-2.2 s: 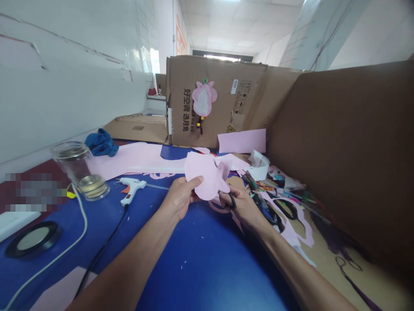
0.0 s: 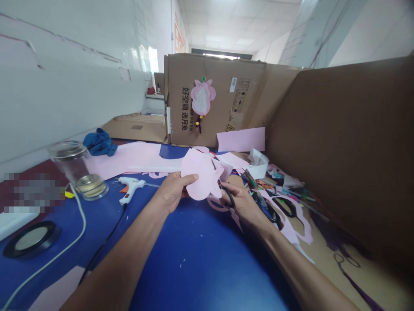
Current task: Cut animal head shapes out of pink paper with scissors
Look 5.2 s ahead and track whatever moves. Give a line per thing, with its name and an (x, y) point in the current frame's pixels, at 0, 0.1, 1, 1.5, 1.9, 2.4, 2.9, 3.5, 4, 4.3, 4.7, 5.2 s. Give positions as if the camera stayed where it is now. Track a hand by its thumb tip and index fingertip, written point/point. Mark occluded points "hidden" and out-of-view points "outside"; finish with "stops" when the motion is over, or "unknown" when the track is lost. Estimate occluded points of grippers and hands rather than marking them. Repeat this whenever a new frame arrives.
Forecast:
left hand: (200, 177)/(201, 177) (199, 176)/(201, 176) (199, 175)/(201, 176) (198, 176)/(199, 176) (196, 176)/(197, 177) (195, 172)/(195, 175) (196, 173)/(196, 177) (196, 174)/(196, 177) (195, 173)/(195, 177) (196, 174)/(195, 177) (195, 175)/(195, 177) (192, 172)/(191, 176)

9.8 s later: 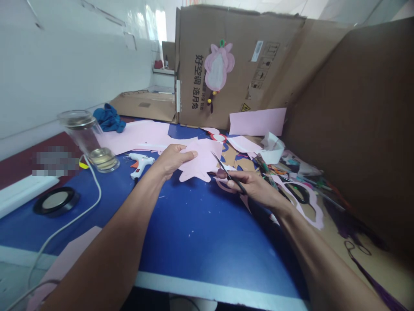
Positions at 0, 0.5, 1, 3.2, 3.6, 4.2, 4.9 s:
pink paper animal head cutout: (200, 159) (199, 159) (201, 160) (202, 161) (202, 161) (202, 161) (213, 142)
black-handled scissors: (228, 175) (228, 175) (228, 176) (228, 175) (229, 176) (229, 176) (233, 164)
left hand: (200, 155)/(196, 158) (200, 156)/(196, 158) (200, 156)/(196, 159) (202, 157)/(201, 159) (202, 157)/(200, 159) (202, 156)/(199, 159) (210, 149)/(208, 154)
right hand: (225, 182)/(219, 185) (225, 183)/(220, 186) (225, 182)/(218, 183) (226, 181)/(218, 183) (225, 182)/(217, 182) (226, 181)/(219, 184) (229, 167)/(221, 166)

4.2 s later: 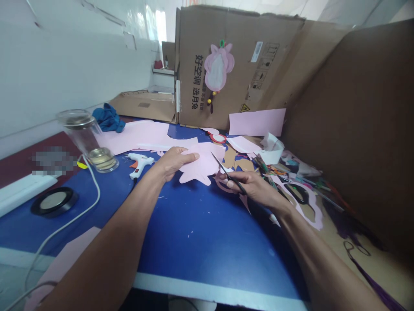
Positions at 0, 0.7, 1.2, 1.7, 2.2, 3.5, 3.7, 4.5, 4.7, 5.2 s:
pink paper animal head cutout: (201, 162) (212, 142) (204, 144) (204, 142) (206, 143) (203, 145) stops
black-handled scissors: (228, 176) (233, 164) (225, 167) stops
left hand: (201, 156)/(199, 159) (209, 149)/(208, 154) (212, 151)/(207, 154) (212, 149)/(208, 151) (216, 151)/(211, 148) (213, 151)/(210, 149) (213, 151)/(209, 150) (214, 151)/(210, 146) (213, 150)/(210, 149) (210, 149)/(207, 153)
right hand: (226, 182)/(219, 184) (229, 168)/(221, 166) (221, 173)/(214, 170) (220, 174)/(213, 171) (223, 171)/(214, 172) (222, 171)/(216, 174) (222, 172)/(215, 173) (222, 171)/(215, 171) stops

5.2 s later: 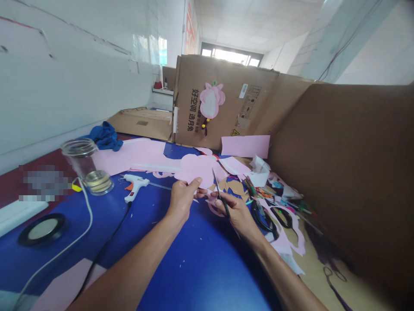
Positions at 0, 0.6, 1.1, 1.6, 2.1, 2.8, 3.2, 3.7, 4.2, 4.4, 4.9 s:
left hand: (205, 177)/(202, 179) (205, 178)/(203, 183) (204, 178)/(201, 182) (203, 178)/(200, 181) (203, 180)/(200, 181) (200, 181)/(199, 183) (200, 182)/(199, 185) (201, 182)/(201, 184) (204, 182)/(204, 183) (206, 183)/(205, 184) (210, 184)/(209, 186)
right hand: (215, 201)/(209, 195) (216, 201)/(210, 196) (216, 202)/(212, 202) (216, 203)/(211, 201) (216, 203)/(211, 201) (216, 205)/(212, 205) (216, 206)/(210, 200) (217, 203)/(212, 205) (216, 201)/(211, 200) (217, 200)/(211, 196) (218, 199)/(212, 195)

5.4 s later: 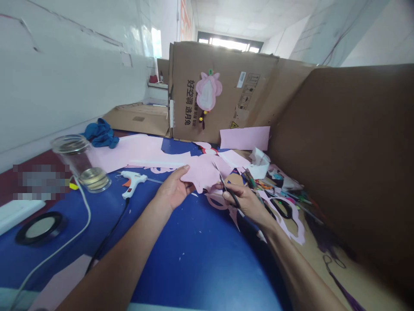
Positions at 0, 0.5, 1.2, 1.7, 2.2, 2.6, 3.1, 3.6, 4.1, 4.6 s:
left hand: (191, 167)/(191, 166) (202, 177)/(200, 174) (209, 179)/(206, 176) (209, 178)/(205, 173) (211, 177)/(206, 173) (209, 176)/(204, 171) (211, 177)/(206, 172) (209, 176)/(204, 172) (207, 174)/(202, 170) (204, 174)/(200, 171)
right hand: (221, 193)/(213, 190) (220, 194)/(213, 190) (220, 190)/(215, 190) (221, 190)/(218, 194) (220, 190)/(213, 185) (220, 190)/(213, 184) (221, 190)/(214, 190) (221, 189)/(218, 193) (220, 189)/(217, 195) (220, 190)/(222, 200)

